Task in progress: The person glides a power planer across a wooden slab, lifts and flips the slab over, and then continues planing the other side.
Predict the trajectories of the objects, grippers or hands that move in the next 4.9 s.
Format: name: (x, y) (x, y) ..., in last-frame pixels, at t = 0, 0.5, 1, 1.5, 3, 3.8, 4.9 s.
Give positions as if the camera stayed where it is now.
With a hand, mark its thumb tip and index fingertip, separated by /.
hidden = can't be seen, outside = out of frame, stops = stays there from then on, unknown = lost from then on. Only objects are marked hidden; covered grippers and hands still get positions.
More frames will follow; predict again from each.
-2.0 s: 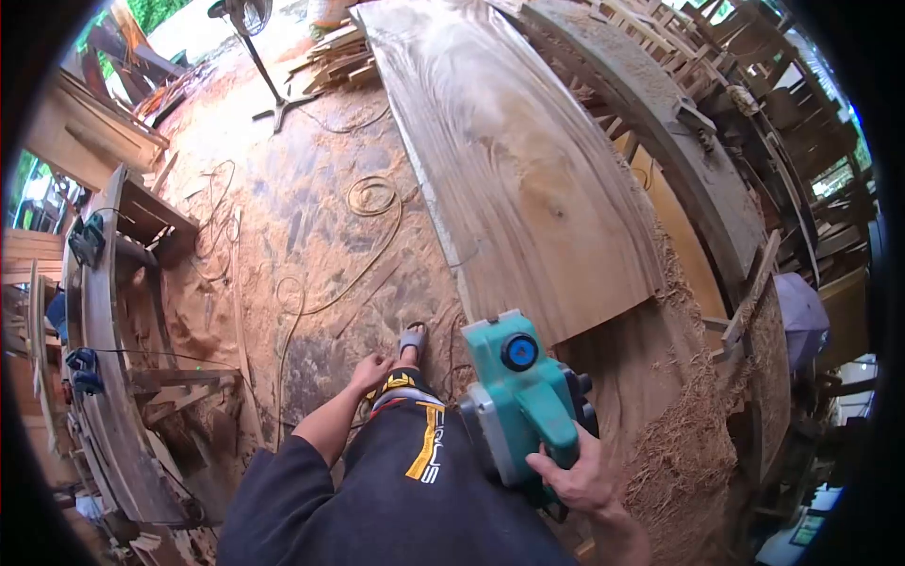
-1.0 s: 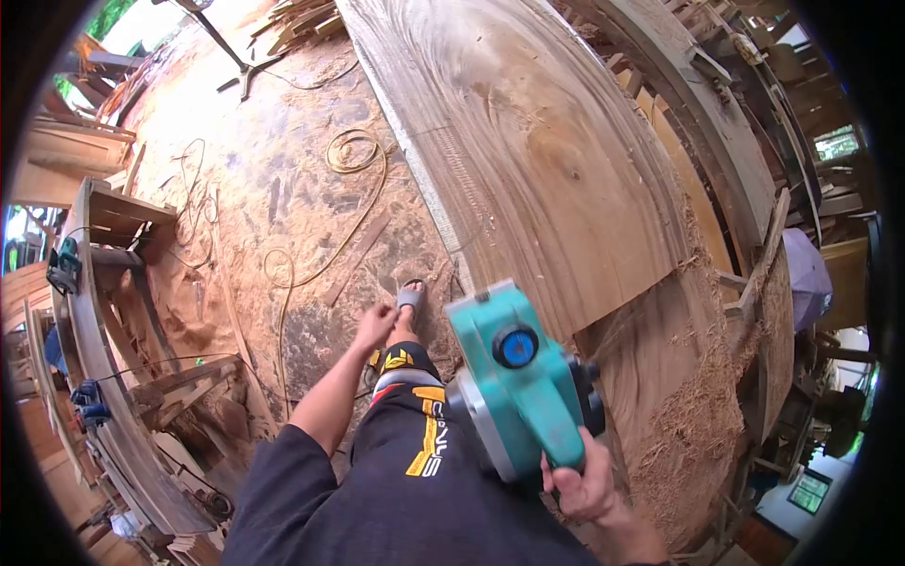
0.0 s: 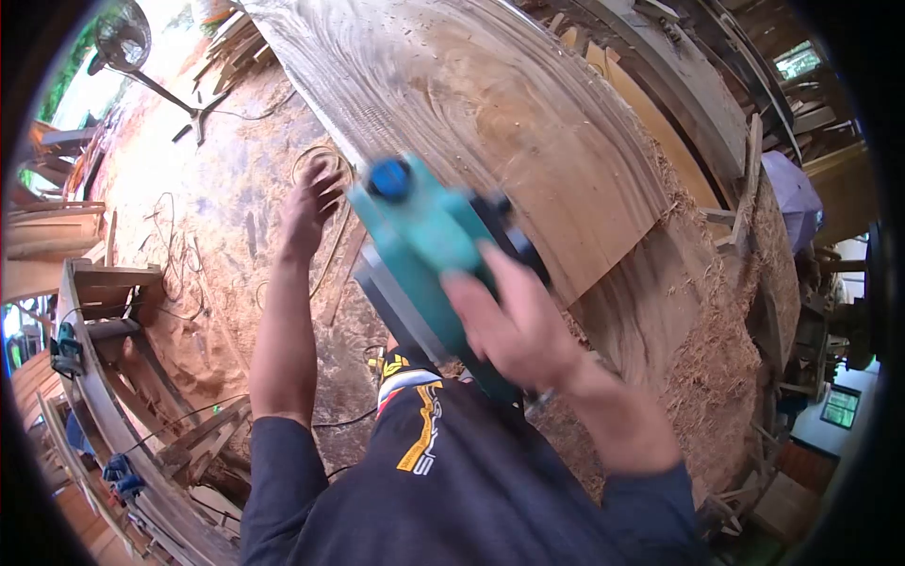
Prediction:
teal electric power planer: (441, 262) (467, 314) (308, 79) (492, 333) hidden (282, 64) (654, 414)
left hand: (313, 165)/(328, 164) (338, 212)/(357, 220) (333, 285)/(342, 294) (488, 284)/(457, 249) unknown
right hand: (447, 276)/(452, 278) (506, 390)/(509, 373) (264, 17)/(281, 44) (523, 388)/(512, 371) unknown

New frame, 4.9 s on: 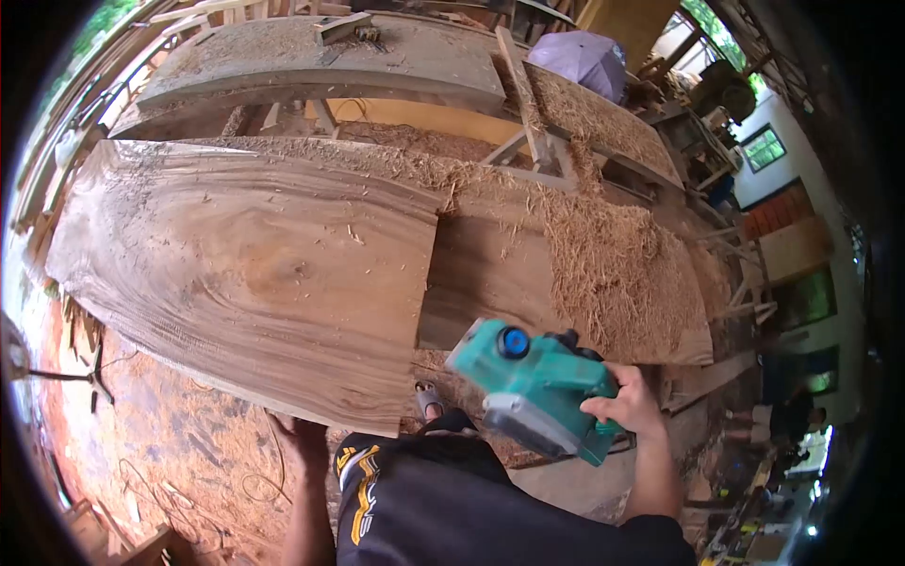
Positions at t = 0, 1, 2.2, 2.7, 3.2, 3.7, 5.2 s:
teal electric power planer: (537, 385) (584, 312) (570, 312) (576, 311) (582, 299) (535, 400) (408, 448)
left hand: (267, 415)/(294, 391) (467, 455)/(468, 459) (538, 425)/(526, 424) (532, 432)/(529, 432) (432, 491)/(429, 491) (324, 457)/(353, 426) (284, 420)/(304, 411)
right hand: (581, 407)/(581, 384) (601, 286)/(621, 258) (606, 315)/(598, 300) (606, 305)/(607, 282) (600, 272)/(598, 267) (579, 407)/(573, 390) (472, 483)/(462, 458)

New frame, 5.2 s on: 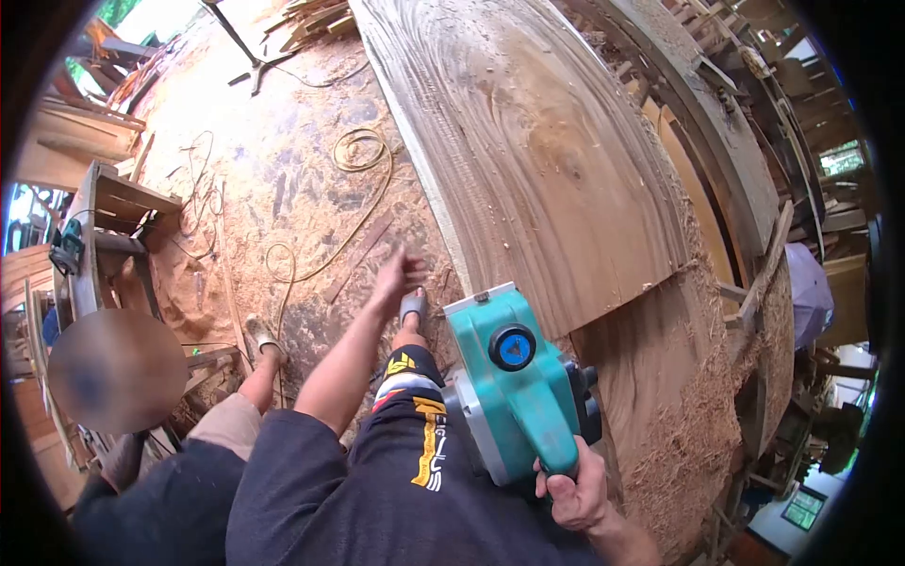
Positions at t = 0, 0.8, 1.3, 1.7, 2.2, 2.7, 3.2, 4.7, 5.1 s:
teal electric power planer: (523, 389) outside (457, 159) (525, 443) (512, 283) (581, 168) (526, 264) (619, 244) (568, 314)
left hand: (401, 247)/(420, 261) (342, 286)/(349, 297) (329, 141)/(344, 149) (504, 167)/(512, 126) (537, 102)/(548, 83) (534, 97)/(545, 81) (587, 232)/(585, 208) (552, 97)/(556, 68) (552, 99)/(557, 71)
right hand: (542, 472)/(542, 443) outside (449, 204)/(466, 175) (515, 518)/(531, 503) (488, 317)/(506, 326) (594, 181)/(606, 190) (477, 320)/(522, 319) (612, 276)/(630, 277) (518, 371)/(556, 370)

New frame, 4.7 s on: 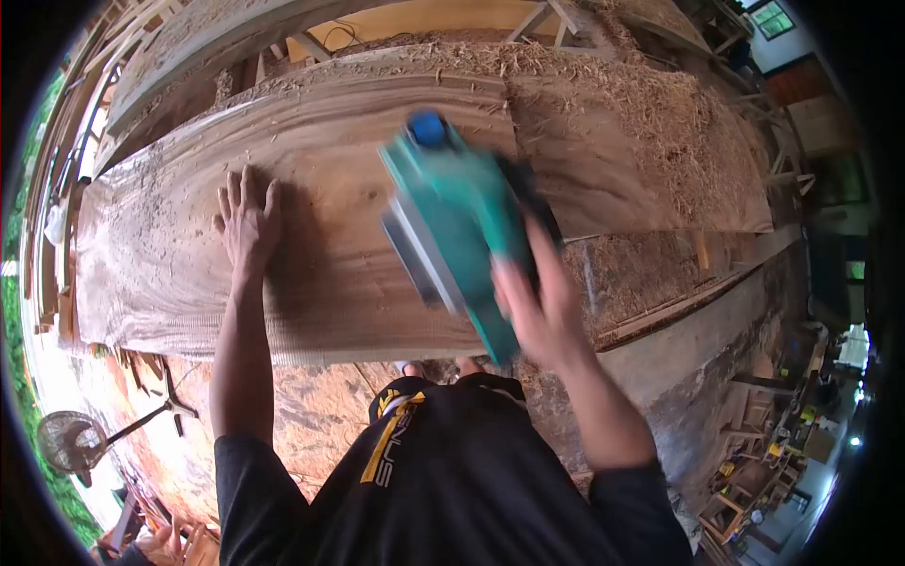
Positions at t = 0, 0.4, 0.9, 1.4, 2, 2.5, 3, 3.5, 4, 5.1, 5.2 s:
teal electric power planer: (464, 226) (510, 289) (502, 228) (517, 252) (514, 203) (510, 268) (456, 191) (389, 253) (395, 251) (499, 327) (516, 357)
left hand: (274, 186)/(243, 168) (277, 187)/(247, 168) (277, 189)/(248, 169) (279, 189)/(250, 167) (280, 188)/(251, 166) (286, 189)/(257, 165) (281, 190)/(253, 166) (261, 197)/(231, 176) (261, 198)/(232, 176) (278, 193)/(249, 169) (278, 193)/(249, 169)
right hand: (496, 262)/(502, 221) (542, 374)/(556, 326) (529, 286)/(547, 238) (541, 333)/(566, 286) (539, 239)/(555, 196) (532, 343)/(561, 295) (479, 212)/(501, 168) (413, 318)/(440, 255) (433, 301)/(452, 239) (533, 404)/(551, 354) (547, 440)/(566, 394)

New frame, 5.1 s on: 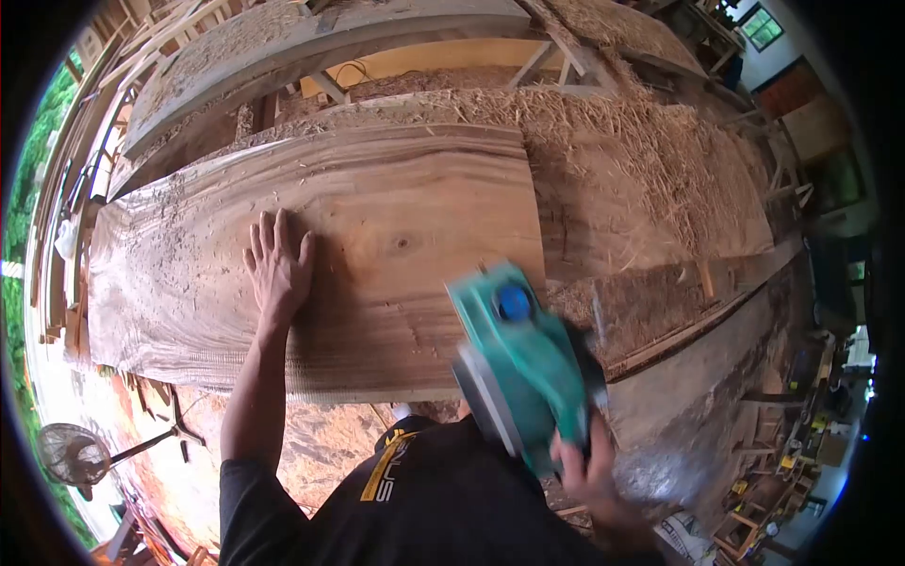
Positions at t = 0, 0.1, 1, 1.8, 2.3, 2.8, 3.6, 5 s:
teal electric power planer: (526, 368) (540, 394) (410, 398) (404, 395) (250, 263) (400, 378) (300, 254) (502, 401)
left hand: (308, 238)/(278, 212) (308, 237)/(278, 211) (201, 282)/(179, 277) (205, 280)/(181, 274) stops
right hand: (559, 436)/(574, 390) (570, 467)/(587, 425) (458, 466)/(462, 412) (457, 461)/(456, 408) (261, 262)/(271, 222) (454, 451)/(456, 404) (314, 270)/(323, 223) (549, 472)/(557, 435)

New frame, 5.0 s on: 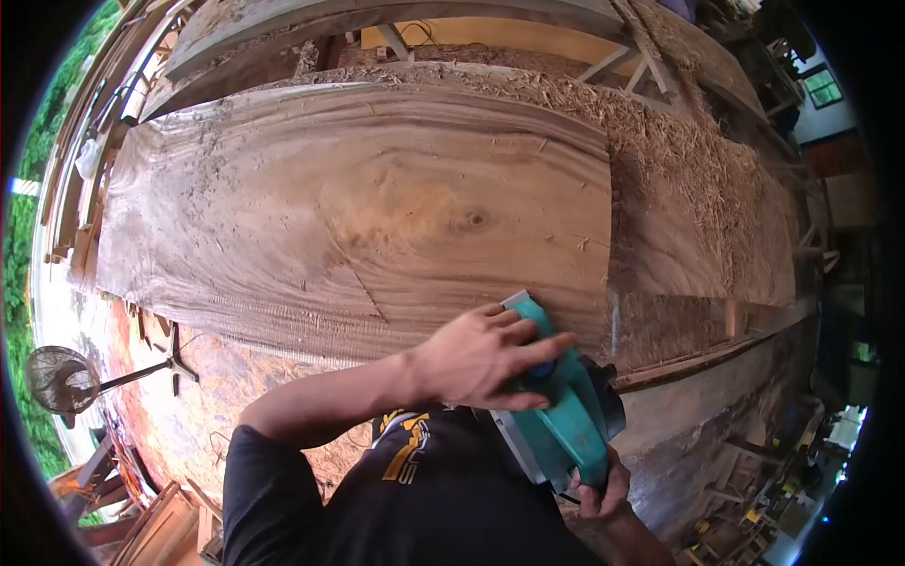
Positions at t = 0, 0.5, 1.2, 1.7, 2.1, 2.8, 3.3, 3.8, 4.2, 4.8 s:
teal electric power planer: (554, 403) (419, 160) (439, 371) (237, 255) (347, 356) (294, 293) (296, 280) (259, 215) (439, 383) (264, 146)
left hand: (535, 379)/(544, 330) (283, 194)/(257, 168) (202, 219)/(190, 208) stops
right hand: (575, 478)/(589, 442) (441, 164)/(455, 124) (476, 459)/(492, 403) (244, 257)/(252, 207) (391, 446)/(402, 385) (324, 343)/(334, 283) (325, 353)/(340, 295) (261, 216)/(274, 168) (484, 480)/(498, 433) (256, 130)/(272, 106)

